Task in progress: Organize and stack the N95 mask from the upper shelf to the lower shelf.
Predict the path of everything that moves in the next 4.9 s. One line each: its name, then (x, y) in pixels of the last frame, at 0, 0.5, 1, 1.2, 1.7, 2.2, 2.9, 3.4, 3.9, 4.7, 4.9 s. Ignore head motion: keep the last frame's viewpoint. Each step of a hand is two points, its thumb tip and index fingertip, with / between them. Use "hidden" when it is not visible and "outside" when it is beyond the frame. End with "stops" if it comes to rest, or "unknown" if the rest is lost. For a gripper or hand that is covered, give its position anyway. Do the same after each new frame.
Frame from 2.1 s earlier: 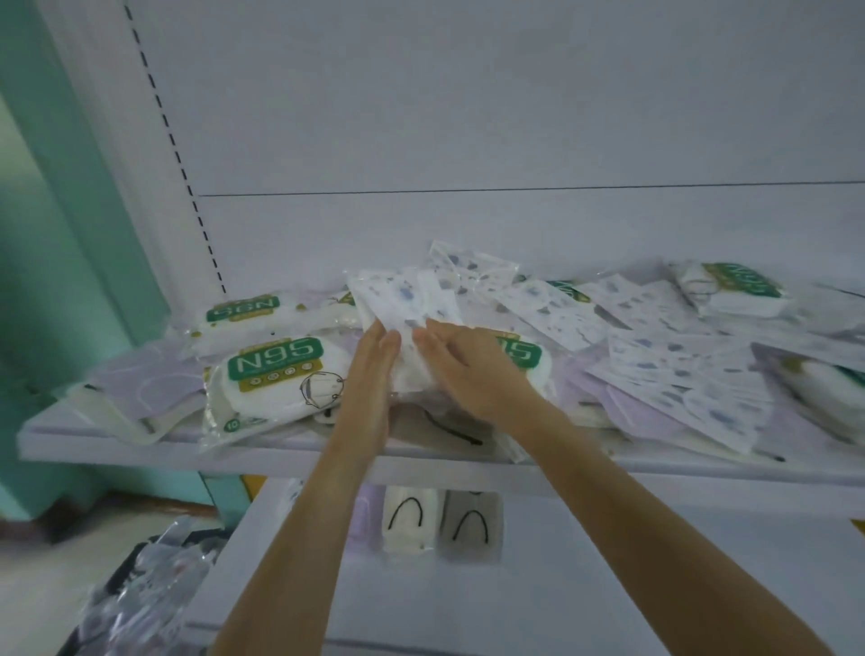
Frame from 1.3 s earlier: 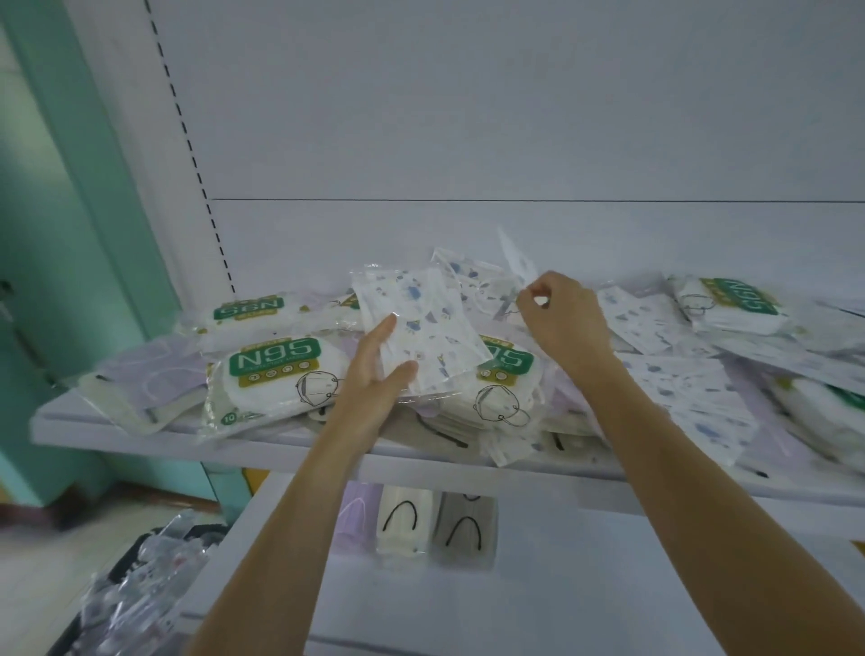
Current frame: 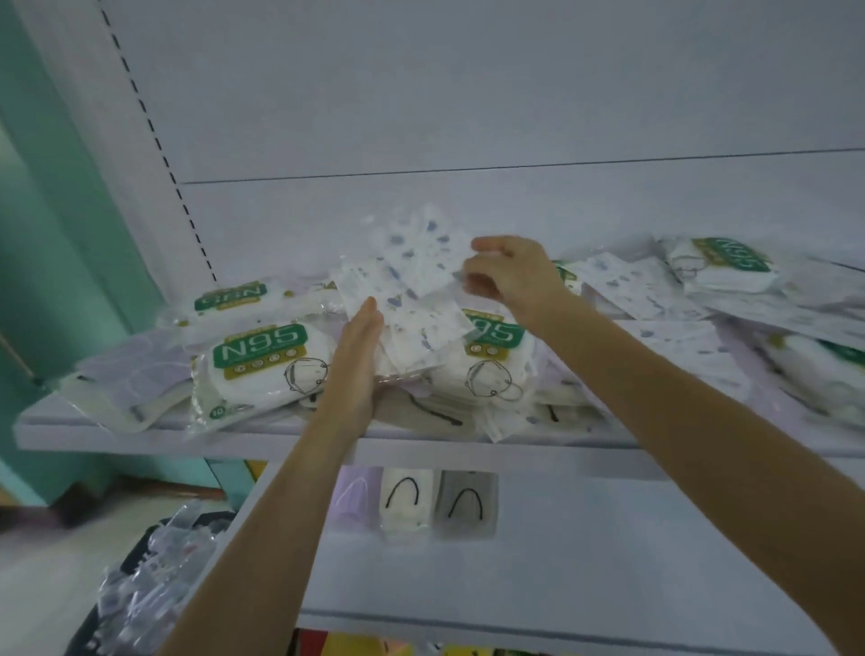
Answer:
stack of blue-patterned mask packets: (403, 322) (426, 271) (274, 537) (268, 622) (266, 551) (295, 466) (310, 471) stops
left hand: (389, 305)/(388, 295) (398, 338)/(345, 246) (255, 600)/(239, 508) outside/(201, 588) (237, 571)/(243, 546) (269, 487)/(271, 469) (236, 500)/(238, 481) (207, 582)/(233, 544) (476, 505)/(505, 454) (504, 336)/(440, 292) (499, 319)/(442, 269)
right hand: (458, 267)/(462, 249) (458, 313)/(477, 259) (305, 608)/(338, 498) (283, 653)/(316, 573) (281, 575)/(285, 542) (294, 482)/(305, 464) (281, 523)/(291, 490) (186, 554)/(187, 517) (589, 433)/(580, 375) (574, 340)/(577, 299) (501, 349)/(510, 307)

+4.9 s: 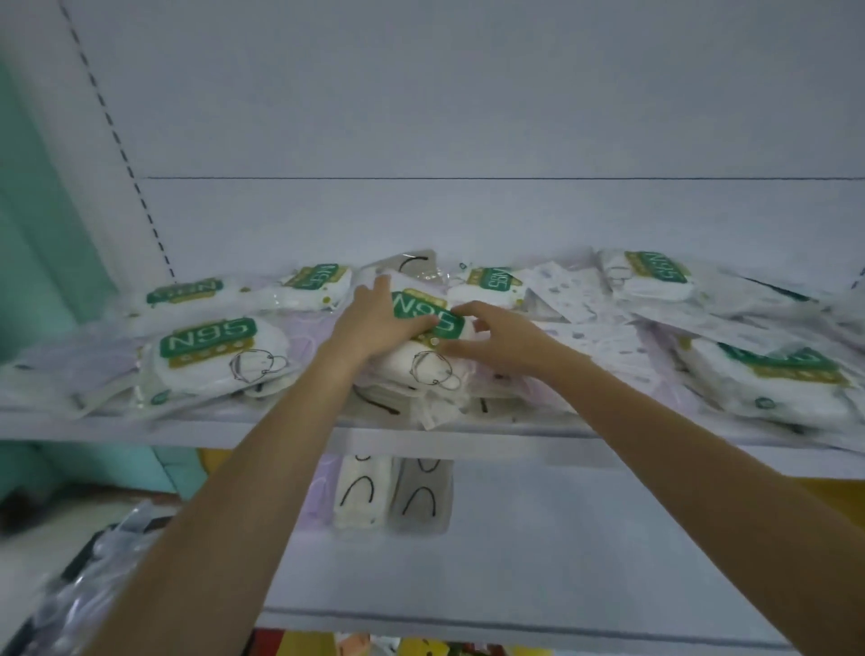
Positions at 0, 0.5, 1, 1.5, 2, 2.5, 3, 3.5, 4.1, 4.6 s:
white and green N95 mask pack: (426, 335) (290, 265) outside outside outside outside (70, 366) (277, 513) outside outside
white and green N95 mask pack: (212, 357) (212, 357) (195, 336) (102, 288) (95, 302) (49, 271) (85, 311) (246, 418) (442, 605) hidden
white and green N95 mask pack: (186, 300) (186, 300) (186, 300) (165, 275) (138, 244) (103, 204) (172, 268) (324, 387) (473, 517) (534, 602)
left hand: (438, 316)/(388, 269) (261, 270)/(228, 211) outside (57, 306)/(43, 272) (32, 313)/(43, 278) outside/(3, 252) (50, 270)/(99, 313) (199, 382)/(249, 390) (454, 584)/(437, 519) (488, 621)/(480, 566)
right hand: (436, 343)/(449, 306) (347, 275)/(346, 217) (198, 334)/(203, 334) (92, 344)/(96, 293) (183, 309)/(183, 298) (138, 214)/(136, 193) (155, 300)/(182, 270) (344, 450)/(323, 355) (502, 567)/(490, 469) (570, 619)/(579, 554)

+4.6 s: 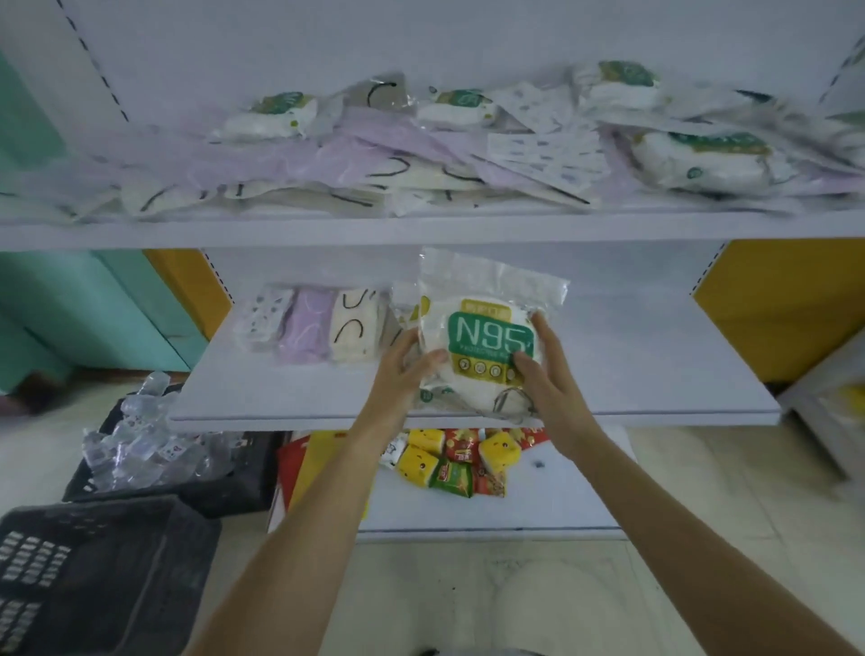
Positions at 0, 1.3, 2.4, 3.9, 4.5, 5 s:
white and green N95 mask pack: (466, 403) (485, 331) (462, 309) (462, 309) hidden hidden
white and green N95 mask pack: (489, 338) (481, 308) (464, 291) hidden hidden hidden
white and green N95 mask pack: (274, 116) (274, 116) (274, 116) (274, 116) (310, 60) (372, 71)
left hand: (453, 351)/(449, 326) (471, 331)/(473, 317) (435, 365)/(422, 348) (296, 127)/(293, 79) (288, 54)/(297, 33) (357, 49)/outside
right hand: (518, 355)/(529, 313) (496, 308)/(510, 289) (472, 356)/(468, 319) (411, 120)/(406, 101) (328, 73)/(348, 80) (406, 53)/(400, 48)

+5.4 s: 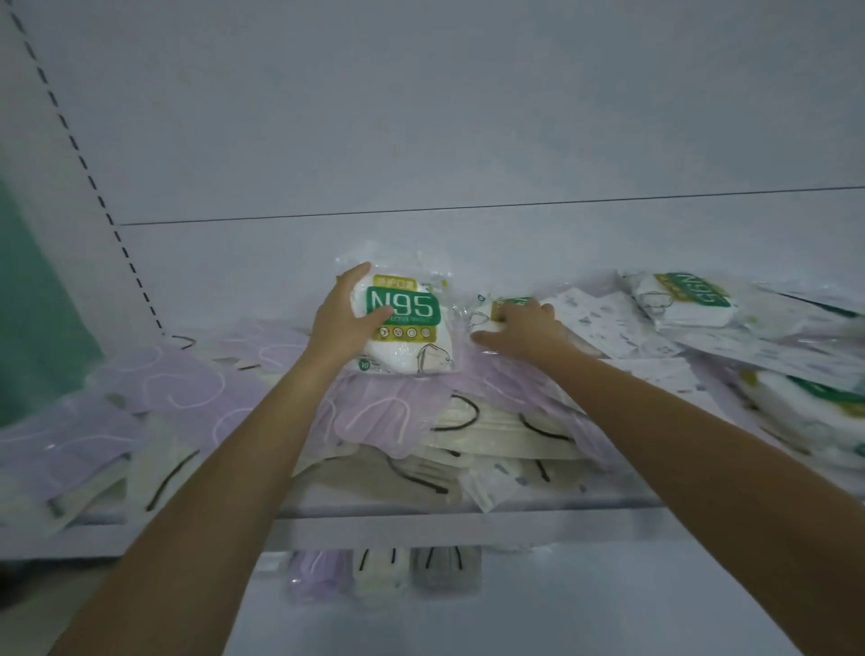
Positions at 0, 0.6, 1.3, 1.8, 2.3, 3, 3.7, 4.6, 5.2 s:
white and green N95 mask pack: (403, 315) (365, 321) (392, 362) (525, 343) (476, 355) (503, 413) outside (543, 638) (545, 627)
white and green N95 mask pack: (503, 315) (475, 284) (435, 308) (532, 266) (478, 281) (501, 320) outside (531, 577) (529, 568)
white and green N95 mask pack: (685, 299) (685, 299) (685, 299) (682, 297) (663, 291) hidden hidden hidden hidden
left hand: (390, 304)/(370, 259) (325, 286)/(341, 286) (407, 298)/(380, 274) (481, 264)/(500, 218) (466, 280)/(441, 252) (492, 306)/(477, 313) outside (521, 600)/(500, 585) (515, 600)/(478, 567)
right hand: (478, 333)/(498, 325) (502, 282)/(494, 286) (500, 352)/(462, 357) (639, 329)/(661, 294) (640, 333)/(650, 322) (559, 379)/(524, 364) outside (555, 600)/(557, 560) (575, 604)/(583, 564)

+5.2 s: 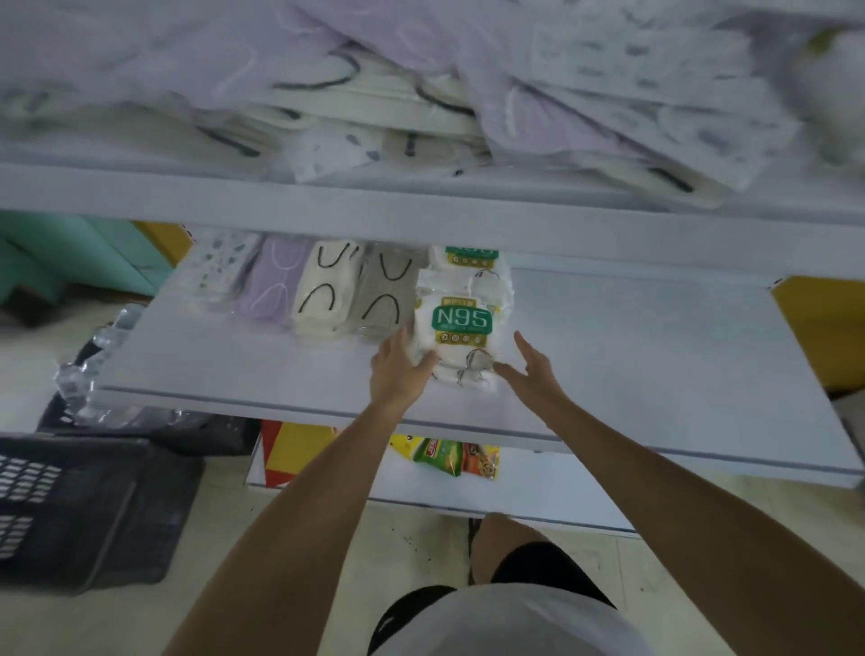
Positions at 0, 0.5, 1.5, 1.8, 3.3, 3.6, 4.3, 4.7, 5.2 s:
left hand: (433, 350)/(406, 321) (467, 410)/(487, 366) outside (815, 35)/outside (578, 4)/outside outside unknown
right hand: (491, 361)/(515, 332) (507, 361)/(479, 310) outside outside/(809, 116) outside outside outside outside outside

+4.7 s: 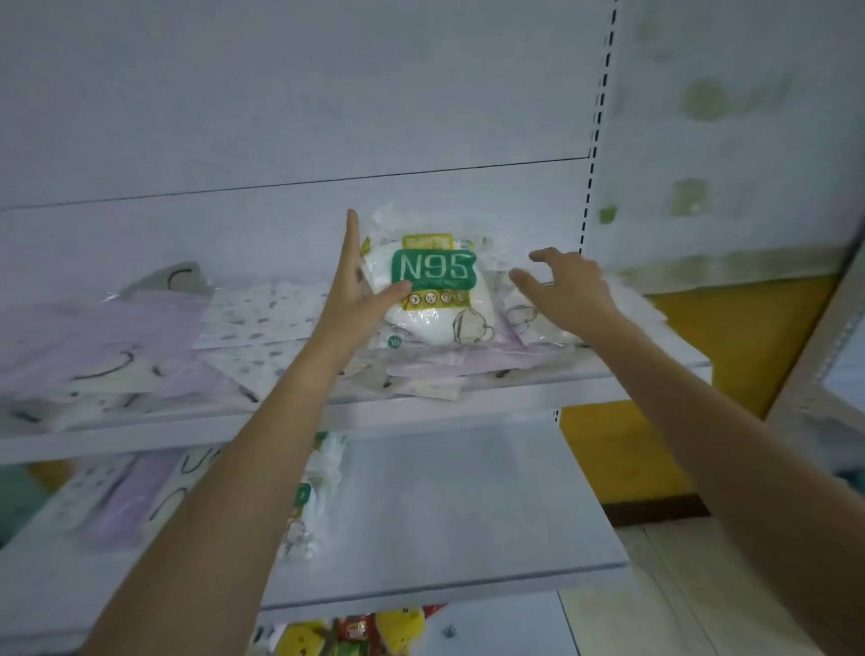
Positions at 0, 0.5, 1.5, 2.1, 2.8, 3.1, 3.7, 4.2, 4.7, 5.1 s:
white and green N95 mask pack: (406, 341) (417, 350) (59, 520) outside (291, 452) (292, 453) hidden hidden hidden hidden
white and green N95 mask pack: (541, 311) (558, 294) (106, 393) (155, 583) (296, 414) (297, 414) (193, 453) hidden hidden hidden
left hand: (409, 282)/(357, 212) (399, 291)/(399, 252) (38, 433)/(108, 375) (139, 557)/(139, 581) (273, 424)/(272, 410) (270, 418)/(268, 403) (173, 588)/(188, 549) (179, 442)/(210, 401) (403, 290)/(419, 277) (429, 288)/(429, 293)
right hand: (514, 266)/(533, 252) (560, 300)/(553, 297) (138, 423)/(199, 314) (189, 587)/(234, 542) (310, 417)/(328, 403) (310, 409)/(336, 395) (176, 580)/(200, 526) (212, 356)/(223, 308) (419, 330)/(420, 326) (500, 282)/(496, 263)

